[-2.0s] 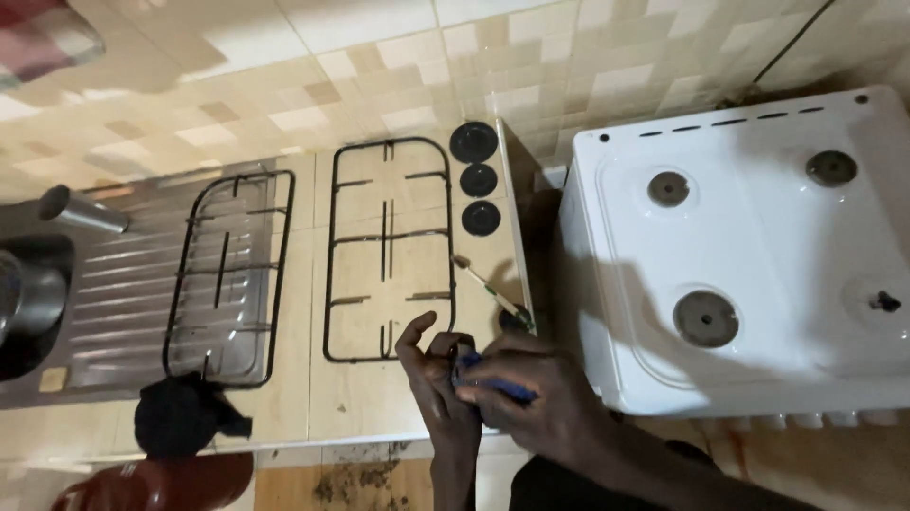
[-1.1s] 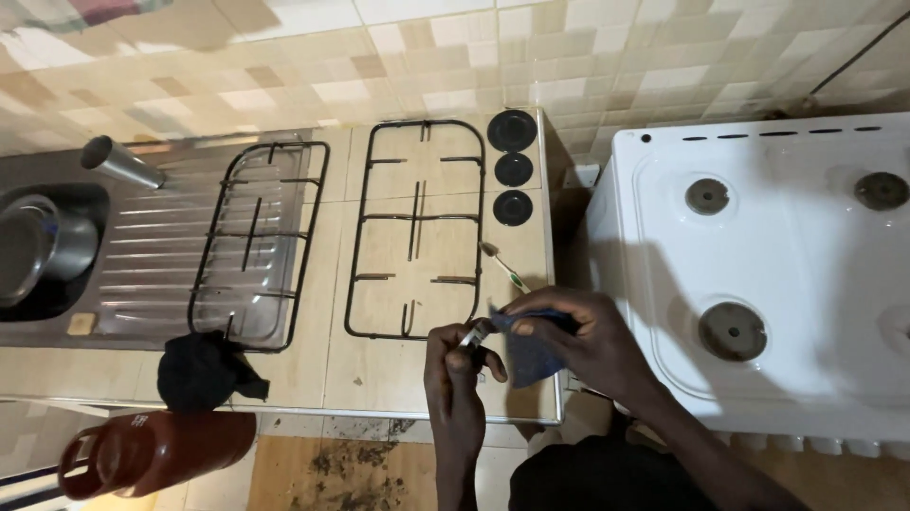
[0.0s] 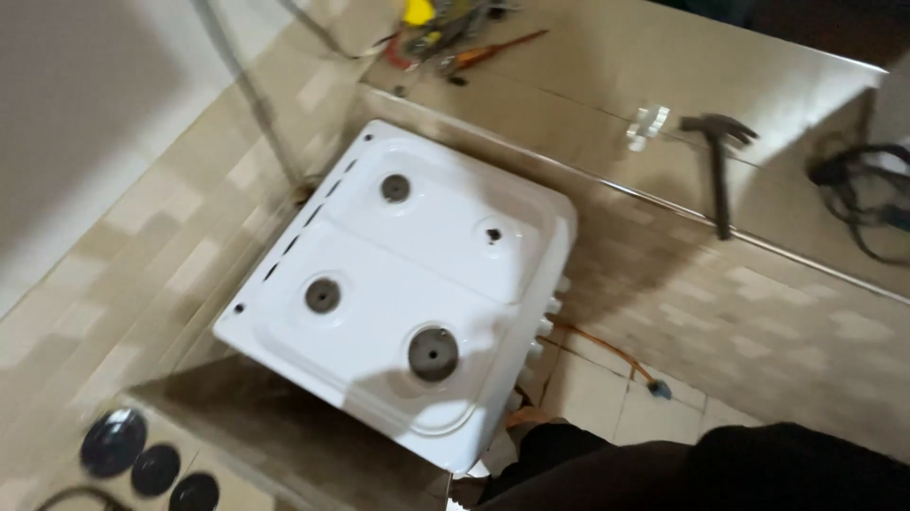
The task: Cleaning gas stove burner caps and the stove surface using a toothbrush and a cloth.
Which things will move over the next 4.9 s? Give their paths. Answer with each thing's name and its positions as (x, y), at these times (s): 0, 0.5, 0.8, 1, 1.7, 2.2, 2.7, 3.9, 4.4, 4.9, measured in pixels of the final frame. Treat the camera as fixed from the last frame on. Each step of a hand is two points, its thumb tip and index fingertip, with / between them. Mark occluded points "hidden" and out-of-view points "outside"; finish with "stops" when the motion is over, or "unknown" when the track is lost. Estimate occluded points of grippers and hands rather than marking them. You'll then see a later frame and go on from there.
small metal burner base: hidden hidden hidden (448, 415) (493, 243) stops

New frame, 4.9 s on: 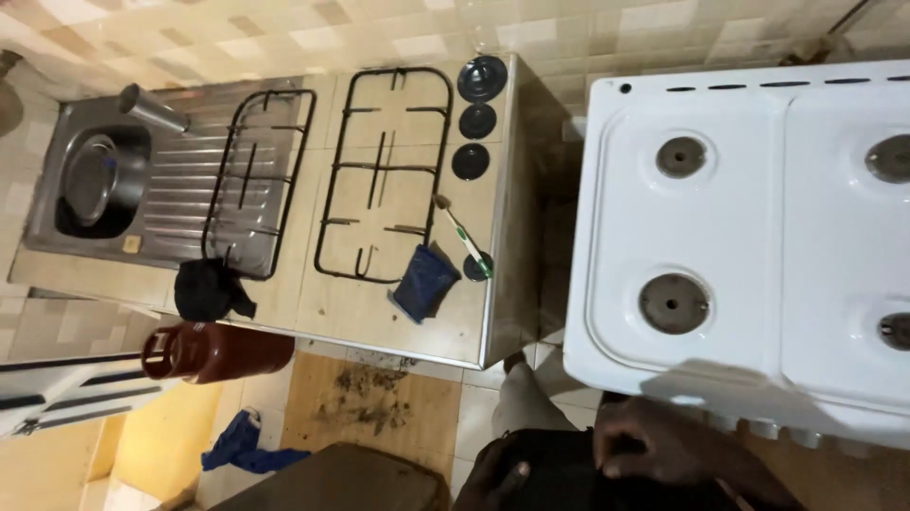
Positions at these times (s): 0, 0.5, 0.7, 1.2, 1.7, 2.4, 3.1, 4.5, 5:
blue scouring cloth: (424, 282) (424, 282) (424, 282) (424, 282) (424, 282) (438, 274) (323, 318) (297, 292) (303, 264)
small black burner cap: (478, 265) (478, 265) (474, 267) (455, 268) (391, 336) (301, 338) (293, 303) hidden (272, 300)
green and white toothbrush: (464, 236) (464, 236) (464, 236) (425, 239) (366, 249) stops
left hand: (520, 462)/(512, 436) (414, 354)/(418, 337) (383, 328)/(394, 315) (367, 331)/(384, 317) (376, 334)/(402, 319) (296, 349)/(311, 314) (275, 330)/(312, 281) (259, 318)/(317, 278) (223, 321)/(278, 275)
right hand: (602, 471)/(607, 468) (519, 306)/(516, 291) (470, 280)/(492, 250) (445, 276)/(453, 260) (398, 328)/(401, 332) (433, 274)/(452, 254) (316, 322)/(316, 303) (301, 307)/(290, 292) (320, 282)/(308, 271)

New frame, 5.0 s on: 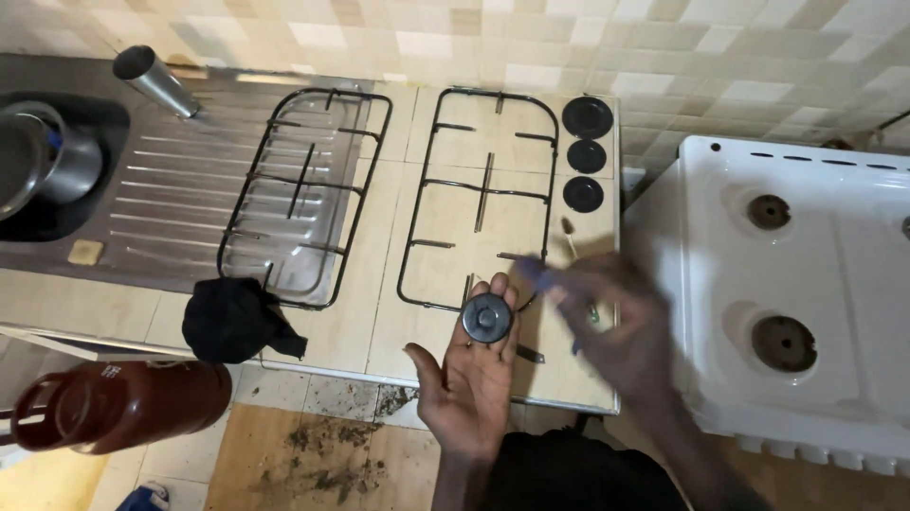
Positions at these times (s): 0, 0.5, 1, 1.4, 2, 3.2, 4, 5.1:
blue scouring cloth: (535, 274) (524, 294) (507, 288) (524, 278) (531, 297) (527, 300) (515, 285) (490, 274)
small black burner cap: (486, 318) (503, 301) (507, 298) (509, 296) (518, 308) (519, 314) (503, 303) hidden
left hand: (408, 345)/(480, 287) (436, 335)/(491, 278) (445, 325)/(513, 278) (436, 322)/(503, 271) (444, 333)/(519, 288) (462, 324)/(522, 292) (435, 323)/(505, 286) (432, 321)/(496, 282)
right hand: (558, 296)/(541, 282) (520, 324)/(513, 304) (510, 313)/(505, 294) (521, 323)/(513, 293) (531, 324)/(528, 299) (527, 325)/(519, 299) (512, 309)/(504, 288) (491, 286)/(488, 289)

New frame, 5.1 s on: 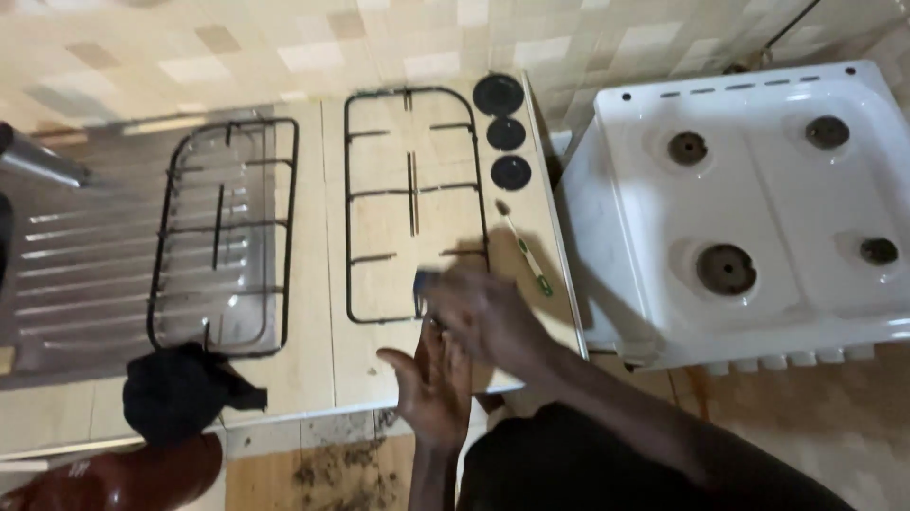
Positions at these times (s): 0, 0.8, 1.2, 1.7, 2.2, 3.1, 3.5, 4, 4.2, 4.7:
blue scouring cloth: (427, 288) (540, 288) (504, 301) (453, 320) (534, 324) (466, 305) stops
small black burner cap: hidden (453, 333) (439, 345) (437, 339) (436, 333) (694, 281) outside (879, 244) stops
left hand: (380, 350)/(440, 290) (388, 334)/(443, 320) (379, 320)/(439, 269) (416, 312)/(473, 281) (403, 323)/(422, 322) (551, 266)/(573, 272) (543, 265)/(586, 283) (589, 264)/(618, 287) (583, 270)/(615, 288) (558, 320)/(579, 320)
right hand: (430, 300)/(429, 303) (527, 269)/(525, 258) (509, 323)/(491, 322) (444, 334)/(435, 314) (527, 299)/(525, 292) (693, 306)/(705, 252) (900, 264)/outside (869, 256)/(886, 231) (868, 258)/(895, 225) (757, 291)/(765, 307)

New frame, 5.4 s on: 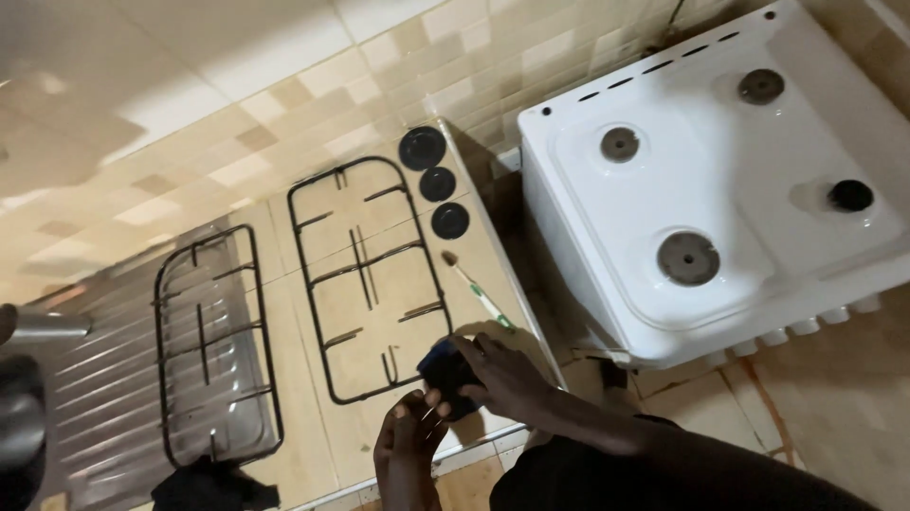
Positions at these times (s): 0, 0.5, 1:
blue scouring cloth: (448, 376) (495, 375) (594, 369)
left hand: (399, 400)/(423, 396) (378, 412)/(397, 402) (456, 226)/(428, 212)
right hand: (462, 389)/(453, 338) (493, 356)/(486, 349) (592, 362)/(577, 320)

